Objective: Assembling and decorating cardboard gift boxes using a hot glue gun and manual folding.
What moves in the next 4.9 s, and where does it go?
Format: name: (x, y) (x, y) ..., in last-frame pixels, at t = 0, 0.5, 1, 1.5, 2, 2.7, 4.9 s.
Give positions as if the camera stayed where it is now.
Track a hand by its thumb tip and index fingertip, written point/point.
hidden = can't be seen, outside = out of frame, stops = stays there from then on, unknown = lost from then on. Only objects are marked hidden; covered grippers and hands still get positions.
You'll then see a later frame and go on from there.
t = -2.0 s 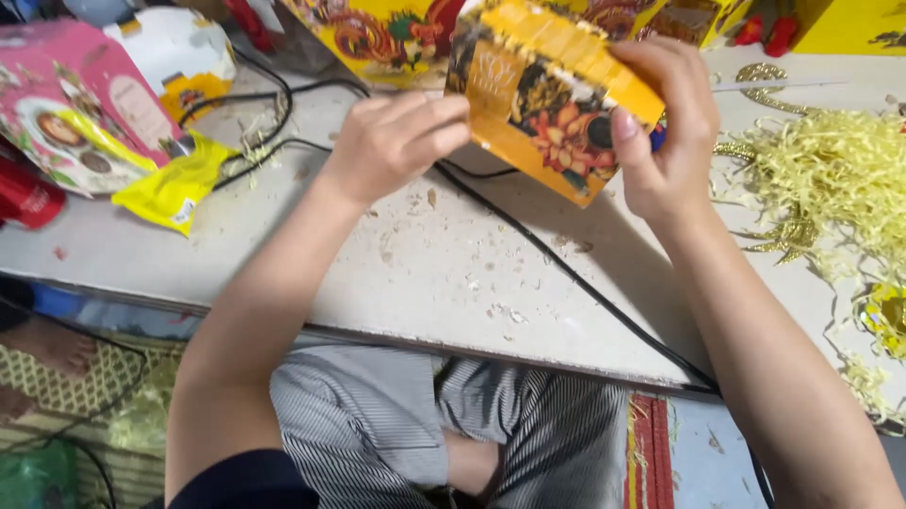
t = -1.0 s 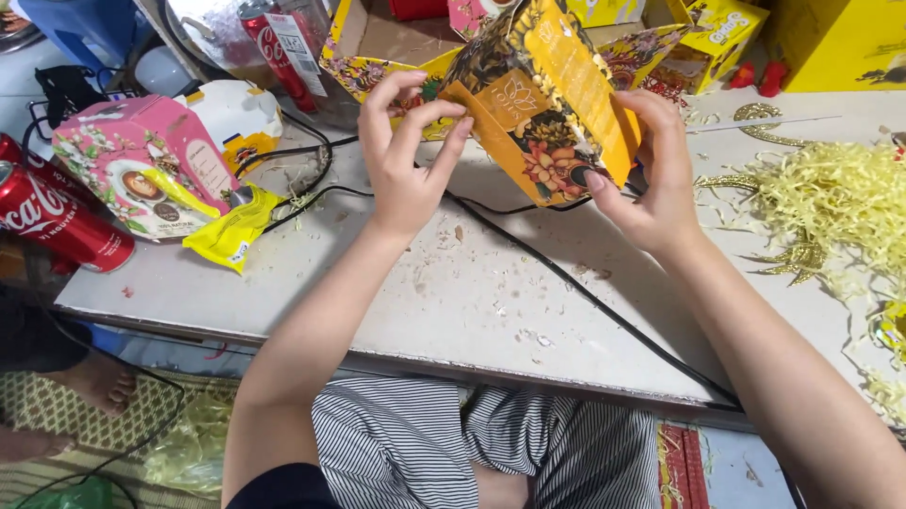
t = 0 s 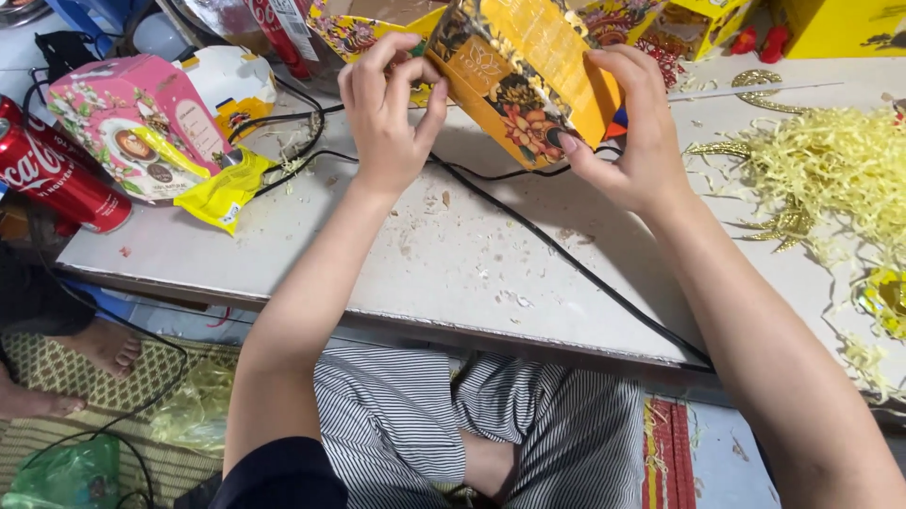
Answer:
orange floral Lotus box: (527, 78) (518, 79) (496, 83) (498, 87) (491, 85) (501, 78) hidden
left hand: (444, 79)/(431, 72) (446, 88)/(419, 67) (444, 91)/(394, 32) (432, 86)/(379, 36) (421, 86)/(377, 40) (425, 84)/(376, 30) unknown
right hand: (564, 139)/(593, 57) (553, 146)/(586, 63) (533, 147)/(562, 86) (532, 144)/(556, 71) (530, 145)/(569, 61) (551, 129)/(606, 37) (554, 286)/(576, 275)

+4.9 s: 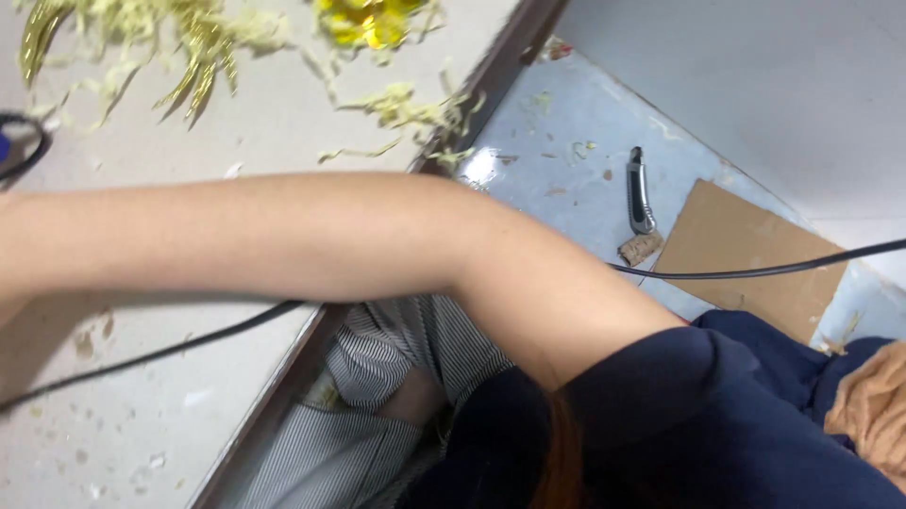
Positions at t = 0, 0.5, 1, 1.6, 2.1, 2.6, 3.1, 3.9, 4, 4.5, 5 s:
blue hot glue gun: (109, 65) (109, 65) (109, 65) (109, 65) (109, 65) (109, 65) (109, 65) (109, 65) (109, 65) (109, 65) (73, 59)

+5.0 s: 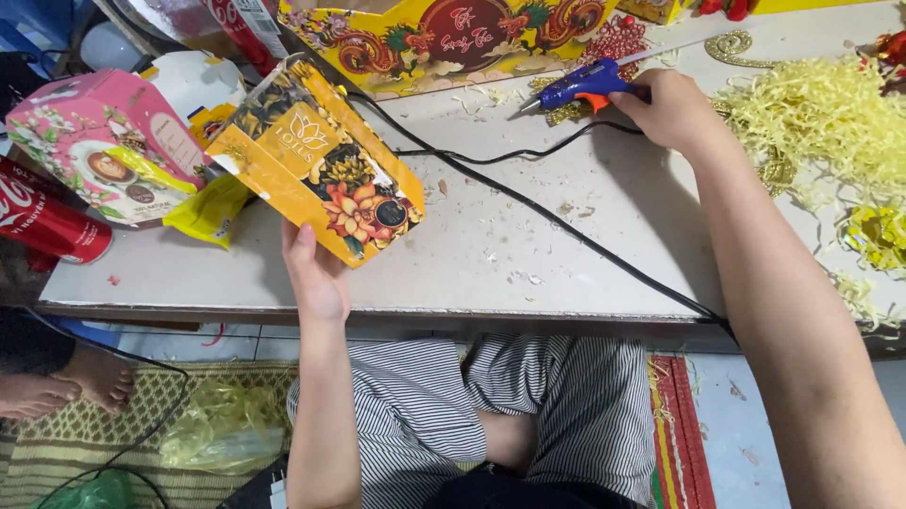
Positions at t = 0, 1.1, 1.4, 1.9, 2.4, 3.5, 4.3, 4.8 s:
orange floral Lotus box: (314, 160) (365, 164) (372, 166) (373, 163) (373, 163) (373, 164) (361, 161) (348, 165)
blue hot glue gun: (587, 85) outside outside outside outside outside outside (613, 38)
left hand: (308, 230)/(304, 190) (380, 233)/(331, 182) (388, 236)/(335, 184) (391, 237)/(335, 185) (393, 236)/(338, 186) (394, 236)/(332, 187) (394, 237)/(317, 197) (387, 239)/(307, 205)
right hand: (619, 98)/(635, 97) (616, 61)/(647, 1) (618, 47)/(659, 8) (639, 49)/(679, 0) (668, 45)/outside (636, 31)/(674, 24) (654, 49)/(671, 1) (593, 76)/(626, 42)

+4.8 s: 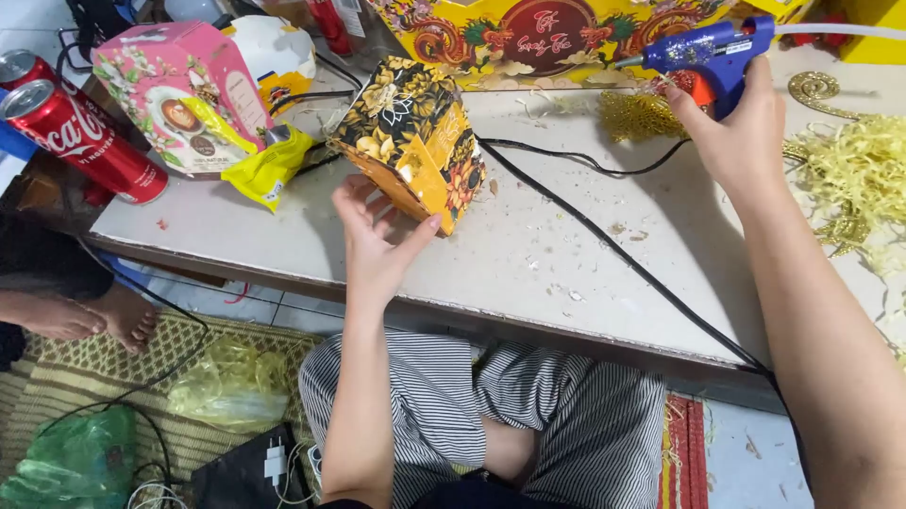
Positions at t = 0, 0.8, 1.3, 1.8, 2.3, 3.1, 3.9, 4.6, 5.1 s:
orange floral Lotus box: (411, 144) (442, 151) (446, 158) (479, 160) (484, 168) (482, 156) (481, 160) (471, 188) (440, 203)
blue hot glue gun: (711, 57) (651, 103) (648, 109) (648, 109) (648, 109) (648, 109) (648, 109) hidden hidden
left hand: (436, 225)/(362, 178) (450, 234)/(388, 169) (409, 205)/(403, 191) (440, 213)/(425, 197) (450, 215)/(438, 204) (447, 206)/(435, 195) (439, 198)/(433, 179) (507, 239)/(422, 156) (450, 253)/(389, 195)
right hand: (677, 93)/(721, 63) (635, 113)/(668, 76) (440, 183)/(440, 85) (487, 163)/(475, 98) (498, 170)/(482, 103) (498, 164)/(485, 96) (495, 165)/(488, 93) unknown

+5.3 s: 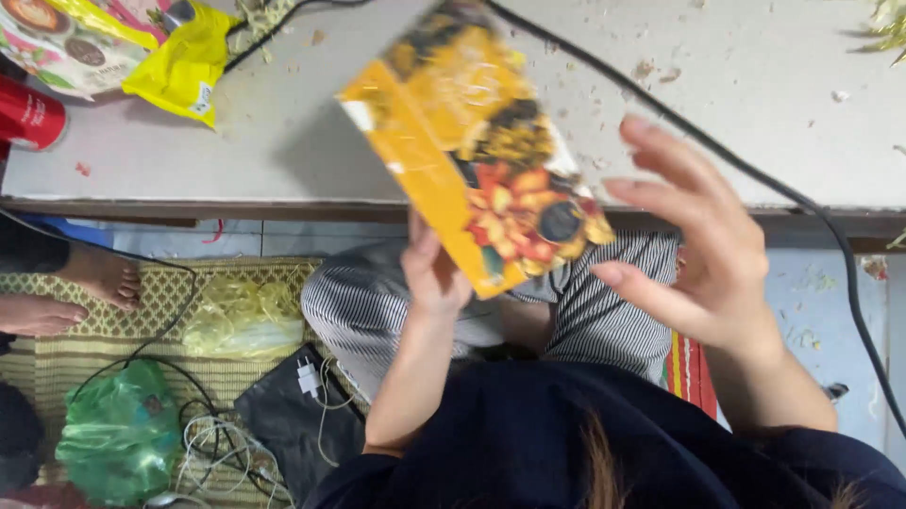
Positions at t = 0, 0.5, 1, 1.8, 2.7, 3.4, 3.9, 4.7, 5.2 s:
orange floral Lotus box: (474, 153) (507, 165) (502, 178) (500, 176) (494, 174) (503, 174) (479, 184) (473, 218) (494, 195)
left hand: (434, 234)/(442, 170) (453, 244)/(493, 187) (450, 254)/(503, 189) (459, 251)/(507, 188) (457, 267)/(493, 186) (468, 264)/(503, 184) (480, 282)/(483, 185) (494, 318)/(470, 204) (466, 274)/(471, 193)
right hand: (588, 265)/(611, 183) (590, 276)/(647, 253) (573, 274)/(611, 256) (583, 240)/(620, 221) (599, 253)/(621, 234) (609, 252)/(644, 237) (610, 272)/(618, 243) (628, 262)/(632, 274) (646, 266)/(628, 284)

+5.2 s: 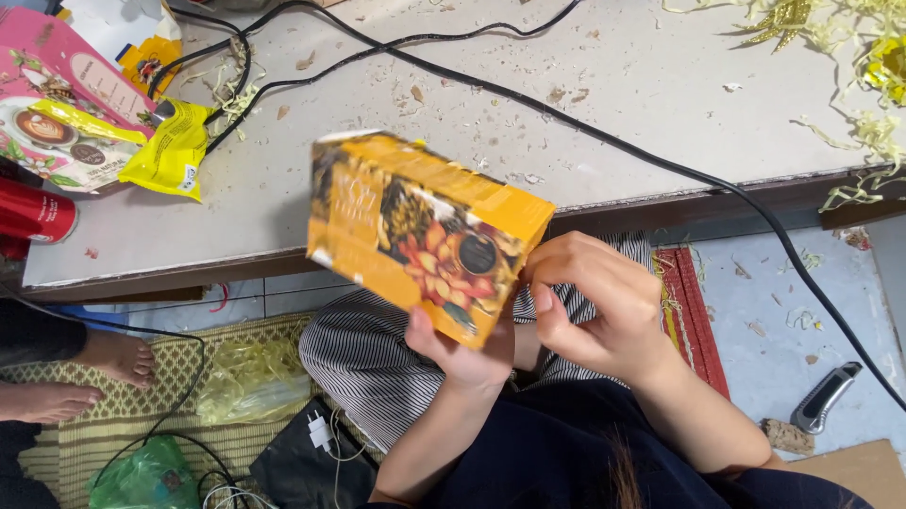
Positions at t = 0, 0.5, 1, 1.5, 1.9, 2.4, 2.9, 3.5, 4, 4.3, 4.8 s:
orange floral Lotus box: (425, 238) (445, 224) (448, 224) (407, 168) outside outside outside outside outside outside outside
left hand: (418, 309)/(420, 240) (383, 288)/(445, 229) (386, 283)/(447, 229) (393, 236)/(412, 176) outside outside outside outside outside outside outside
right hand: (536, 278)/(533, 295) (523, 286)/(531, 279) (520, 268)/(537, 287) (523, 200)/(557, 223) outside outside outside outside outside outside outside

